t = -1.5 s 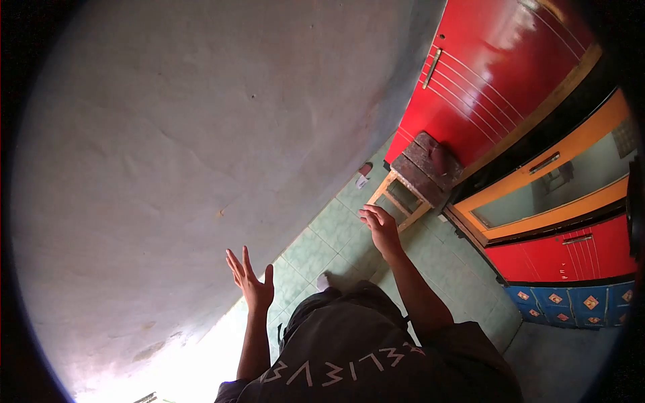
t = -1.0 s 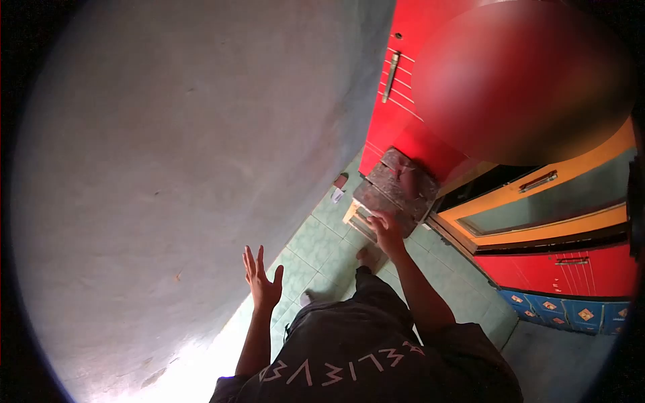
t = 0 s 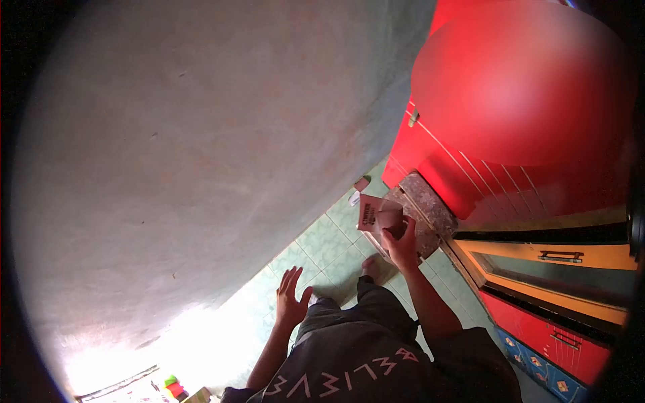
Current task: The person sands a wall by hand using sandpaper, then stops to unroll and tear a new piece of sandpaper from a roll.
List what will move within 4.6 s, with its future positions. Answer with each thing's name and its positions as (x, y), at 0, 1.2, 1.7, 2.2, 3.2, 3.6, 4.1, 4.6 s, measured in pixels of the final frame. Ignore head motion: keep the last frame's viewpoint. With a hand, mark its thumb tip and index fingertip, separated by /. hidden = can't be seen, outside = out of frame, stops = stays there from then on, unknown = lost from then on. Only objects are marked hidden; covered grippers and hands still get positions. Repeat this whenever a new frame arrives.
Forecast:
reddish-brown sandpaper roll: (388, 218) (160, 294) (123, 321) (115, 338) (108, 367) (107, 367) (110, 366) (113, 371)
left hand: (311, 289)/(301, 269) (161, 317)/(163, 314) (131, 339)/(130, 336) (122, 350)/(124, 347) (118, 378)/(118, 377) stops
right hand: (383, 231)/(401, 215) (162, 291)/(178, 269) (124, 318)/(128, 299) (123, 345)/(116, 327) (116, 370)/(105, 359) (113, 369)/(108, 356) (107, 365)/(108, 354) (111, 369)/(110, 362)

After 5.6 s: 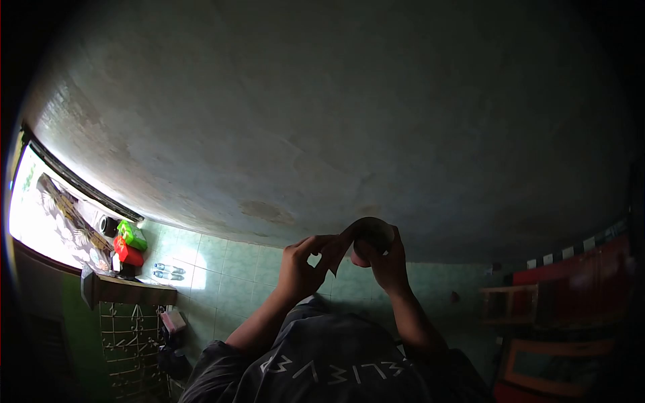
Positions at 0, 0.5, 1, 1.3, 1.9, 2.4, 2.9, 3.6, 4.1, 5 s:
reddish-brown sandpaper roll: (369, 239) (402, 293) (371, 293) (357, 296) (363, 296) (450, 326) (513, 314) (504, 286) (509, 305) (501, 316)
left hand: (334, 250)/(336, 239) (367, 286)/(370, 277) (336, 272)/(342, 277) (319, 272)/(326, 275) (319, 274)/(327, 273) (409, 302)/(413, 301) (502, 303)/(495, 301) (490, 287)/(486, 283) (501, 287)/(504, 278) (495, 287)/(494, 284)
right hand: (363, 241)/(374, 224) (412, 272)/(400, 271) (415, 269)/(392, 275) (363, 307)/(380, 264) (361, 327)/(368, 270) (445, 353)/(469, 303) (497, 337)/(527, 295) (495, 296)/(515, 263) (516, 284)/(516, 277) (507, 283)/(502, 286)

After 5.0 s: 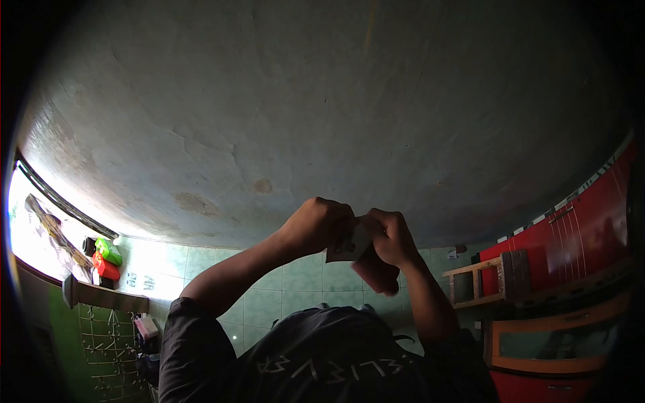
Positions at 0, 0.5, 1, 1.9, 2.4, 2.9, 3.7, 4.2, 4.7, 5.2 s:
reddish-brown sandpaper roll: (372, 264) (364, 257) (363, 254) (333, 260) (339, 267) (342, 257) (399, 231) (442, 255) (507, 261) (549, 255)
sandpaper piece with printed backing: hidden hidden hidden hidden hidden hidden (311, 213) (424, 242) (490, 269) (518, 251)
left hand: (348, 225)/(349, 223) (349, 225)/(345, 224) (336, 223)/(331, 215) (320, 225)/(319, 220) (321, 235)/(326, 226) (321, 241)/(329, 233) (291, 206)/(289, 210) (417, 237)/(414, 237) (490, 265)/(483, 265) (518, 246)/(513, 247)
right hand: (365, 220)/(364, 226) (365, 224)/(367, 227) (356, 213)/(363, 217) (337, 215)/(340, 225) (340, 218)/(340, 229) (348, 208)/(348, 218) (451, 204)/(444, 208) (478, 253)/(472, 255) (520, 264)/(517, 265) (562, 267)/(557, 266)

